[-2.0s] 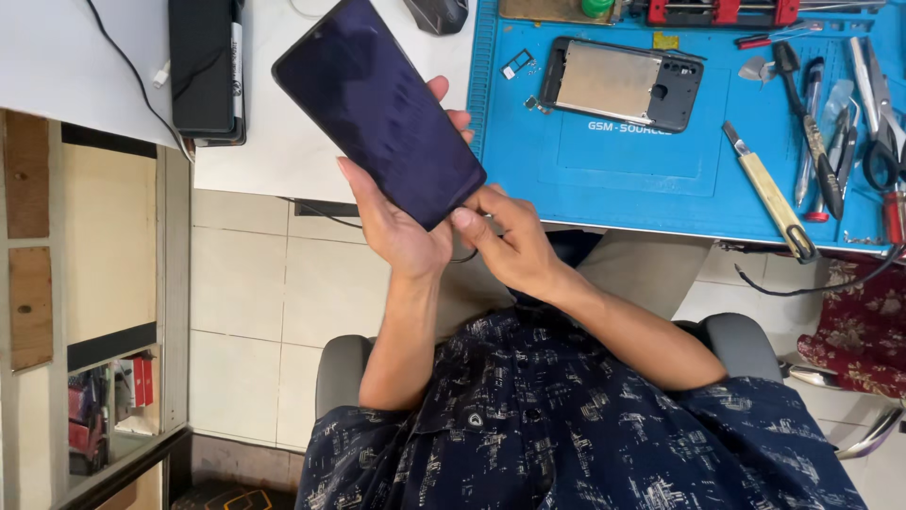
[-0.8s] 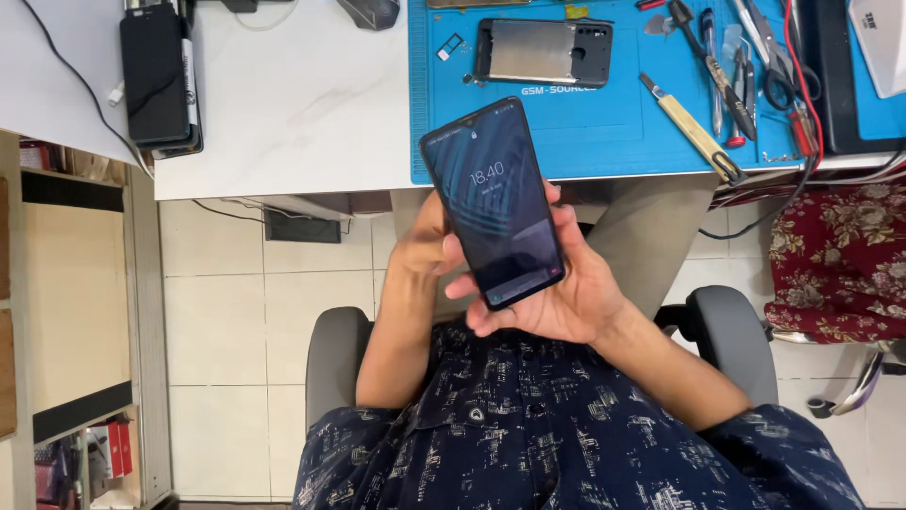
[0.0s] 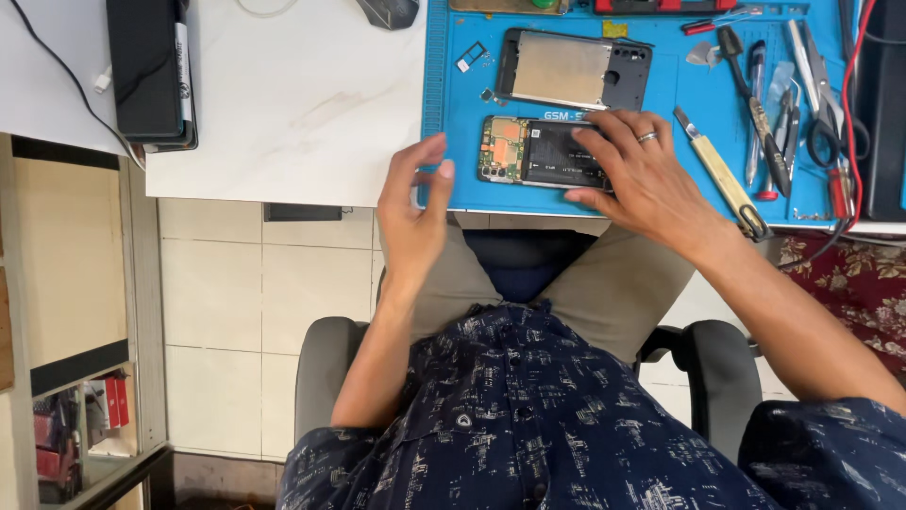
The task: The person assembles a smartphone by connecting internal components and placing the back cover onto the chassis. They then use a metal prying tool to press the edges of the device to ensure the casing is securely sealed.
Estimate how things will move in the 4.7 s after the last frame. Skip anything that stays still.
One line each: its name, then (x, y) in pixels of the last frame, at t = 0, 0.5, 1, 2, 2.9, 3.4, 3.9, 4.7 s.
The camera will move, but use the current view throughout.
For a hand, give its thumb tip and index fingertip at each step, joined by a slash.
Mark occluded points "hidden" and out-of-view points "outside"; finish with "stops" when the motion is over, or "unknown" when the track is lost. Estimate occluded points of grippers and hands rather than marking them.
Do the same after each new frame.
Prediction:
smartphone body with exposed circuit board: (552, 153) (549, 152) (531, 151) (543, 145) (553, 151) (552, 151) (549, 148) (541, 149)
left hand: (446, 174)/(446, 147) (487, 106)/(489, 97) (481, 115)/(485, 119) (496, 142)/(509, 152) (504, 153)/(524, 161) (499, 155)/(520, 159) (494, 148)/(509, 152) (470, 170)/(490, 150)
right hand: (569, 204)/(579, 141) (542, 167)/(541, 153) (521, 141)/(536, 147) (533, 174)/(531, 175) (541, 193)/(528, 179) (540, 196)/(522, 179) (536, 192)/(521, 173) (551, 158)/(528, 142)

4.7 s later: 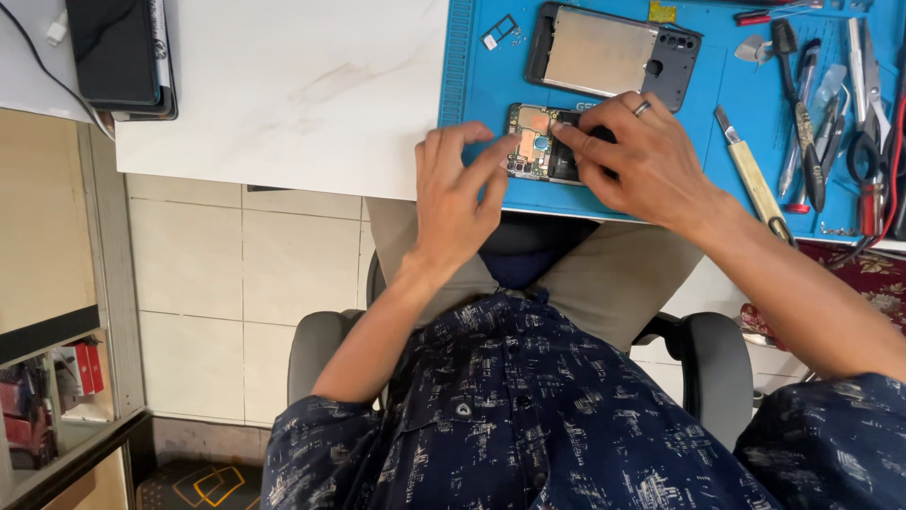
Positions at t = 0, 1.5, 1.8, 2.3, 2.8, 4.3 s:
smartphone body with exposed circuit board: (572, 147) (565, 149) (582, 152) (582, 152) (582, 152) (553, 119)
phone midframe housing with silver plate: (613, 57) (613, 57) (613, 57) (637, 64) (673, 20) (745, 98)
left hand: (494, 167)/(519, 147) (616, 296)/(618, 224) (559, 214)/(564, 178) (585, 92)/(638, 6) (631, 33)/outside (537, 167)/(423, 47)
right hand: (581, 157)/(555, 138) (567, 169)/(559, 133) (676, 107)/outside (670, 118)/(721, 13) (739, 87)/(819, 24) (807, 103)/(682, 79)

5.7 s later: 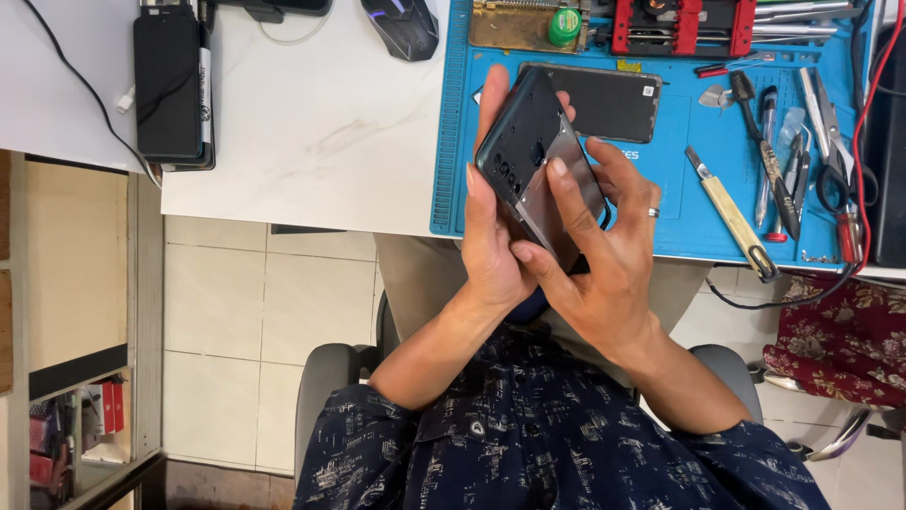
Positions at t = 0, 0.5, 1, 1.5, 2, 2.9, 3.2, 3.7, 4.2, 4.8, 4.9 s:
smartphone body with exposed circuit board: (531, 177) (542, 179) (538, 186) (581, 230) (574, 256) (559, 273) (542, 267) (547, 219) (575, 247) (445, 252) (456, 251)
phone midframe housing with silver plate: (548, 170) (557, 170) (547, 182) (595, 223) (582, 250) (567, 265) (550, 259) (553, 215) (665, 173) (639, 304) (624, 300)
left hand: (471, 180)/(499, 86) (507, 185)/(508, 95) (510, 177)/(506, 99) (544, 180)/(574, 164) (523, 229)/(554, 219) (514, 262)/(547, 245) (458, 255)/(500, 234) (571, 264)/(489, 153) (599, 281)/(529, 158) (407, 240)/(425, 122) (419, 237)/(462, 125)
right hand: (521, 246)/(557, 176) (550, 263)/(570, 180) (535, 268)/(548, 187) (609, 291)/(574, 278) (587, 283)/(569, 241) (537, 269)/(552, 254) (575, 345)/(527, 228) (574, 287)/(556, 215) (643, 276)/(660, 172) (706, 312)/(617, 382) (693, 309)/(591, 320)

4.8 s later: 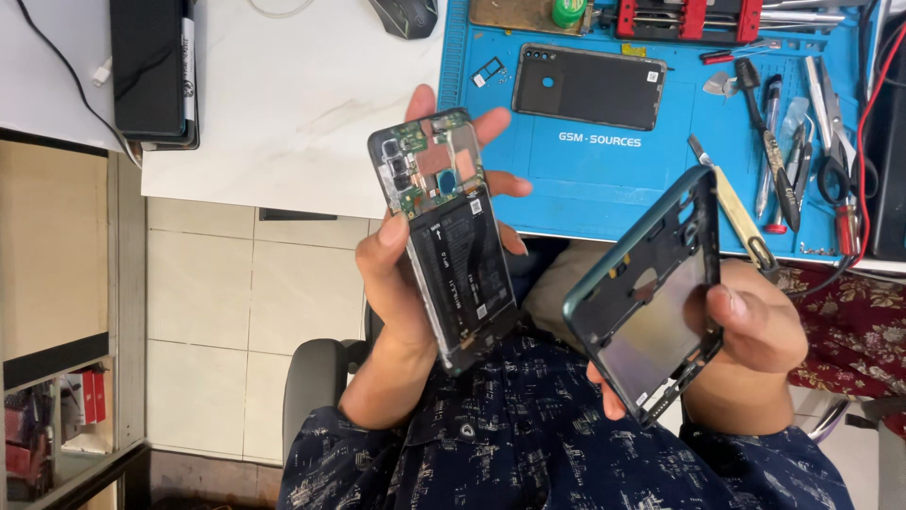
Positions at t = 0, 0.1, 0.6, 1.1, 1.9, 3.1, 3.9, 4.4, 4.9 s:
smartphone body with exposed circuit board: (446, 238) (458, 238) (496, 243) (543, 267) (459, 227) (504, 217) (533, 212) (536, 205) (554, 244)
phone midframe housing with silver plate: (648, 295) (630, 291) (575, 289) (609, 272) (554, 273) (632, 268) (556, 198) (549, 193) (562, 241)
left hand: (408, 224)/(426, 101) (421, 221)/(465, 105) (547, 365)/(517, 133) (624, 385)/(546, 180) (477, 288)/(492, 116) (443, 167)/(514, 102) (495, 212)/(527, 105) (506, 213)/(534, 110) (513, 201)/(556, 159)
right hand: (722, 303)/(624, 376) (706, 300)/(596, 311) (666, 264)/(624, 250) (630, 215)/(637, 199) (782, 106)/(800, 76) (711, 280)/(600, 307) (552, 291)/(579, 225) (547, 295)/(565, 229) (593, 327)/(575, 246)

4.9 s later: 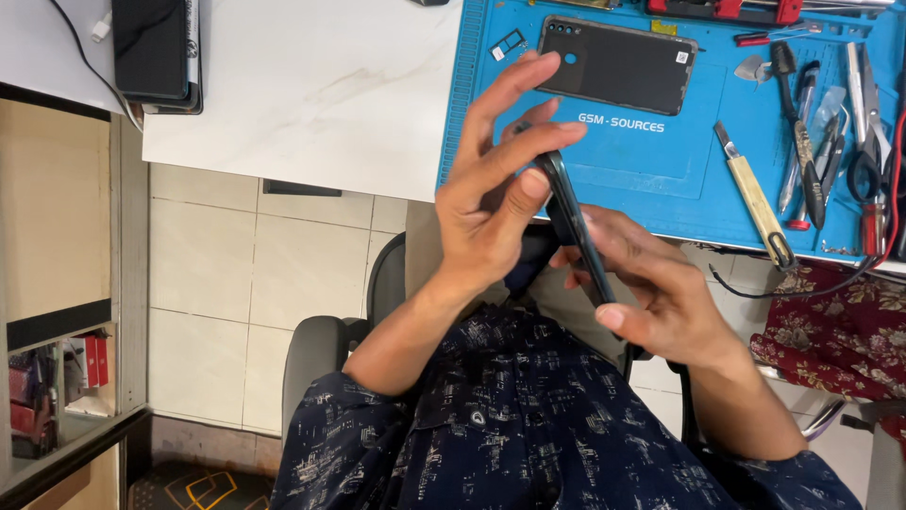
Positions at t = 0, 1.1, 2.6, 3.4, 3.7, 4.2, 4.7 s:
smartphone body with exposed circuit board: (572, 234) (517, 139) (522, 141) (533, 149) (524, 149) (586, 188) (607, 171)
phone midframe housing with silver plate: (580, 231) (517, 135) (522, 138) (533, 146) (524, 146) (589, 181) (610, 165)
left hand: (535, 187)/(582, 144) (486, 133)/(517, 132) (507, 133)/(513, 132) (481, 137)/(481, 124) (472, 137)/(469, 121) (575, 181)/(571, 169) (564, 179)/(577, 163)
right hand: (606, 321)/(593, 237) (514, 159)/(529, 148) (520, 166)/(529, 149) (540, 182)/(554, 160) (548, 170)/(550, 164) (612, 213)/(606, 180) (628, 200)/(634, 156)

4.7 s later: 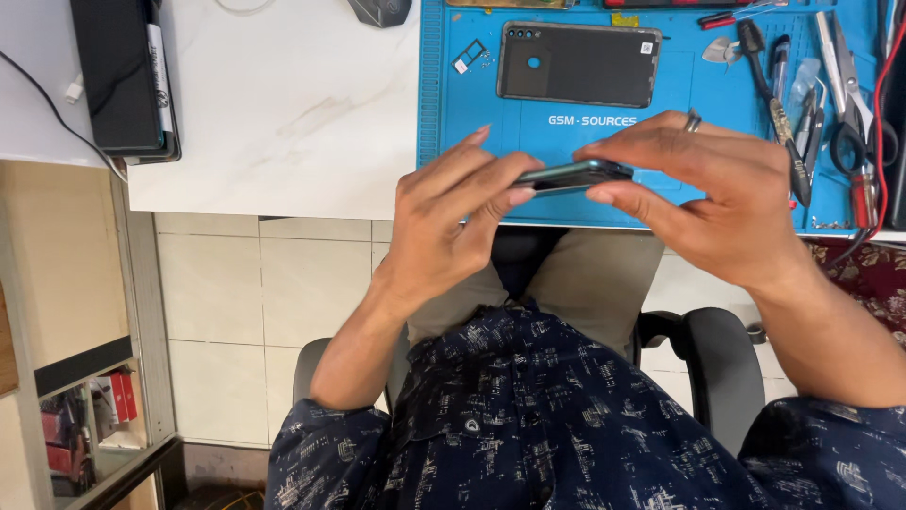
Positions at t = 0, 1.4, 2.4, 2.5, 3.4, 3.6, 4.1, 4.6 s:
smartphone body with exposed circuit board: (569, 178) (588, 165) (546, 165) (543, 155) (534, 142) (526, 144) (595, 175) (593, 202)
phone midframe housing with silver plate: (572, 171) (588, 161) (546, 161) (543, 151) (538, 115) (529, 119) (596, 163) (593, 194)
left hand: (527, 191)/(537, 173) (573, 193)/(585, 162) (545, 180)/(542, 123) (545, 175)/(538, 112) (449, 154)/(443, 136) (433, 164)/(411, 147) (556, 201)/(545, 176) (549, 223)/(545, 198)
right hand: (595, 205)/(596, 160) (607, 180)/(608, 157) (556, 175)/(559, 151) (551, 168)/(556, 144) (571, 171)/(586, 121) (618, 170)/(629, 129) (697, 174)/(712, 139) (638, 242)/(651, 167)

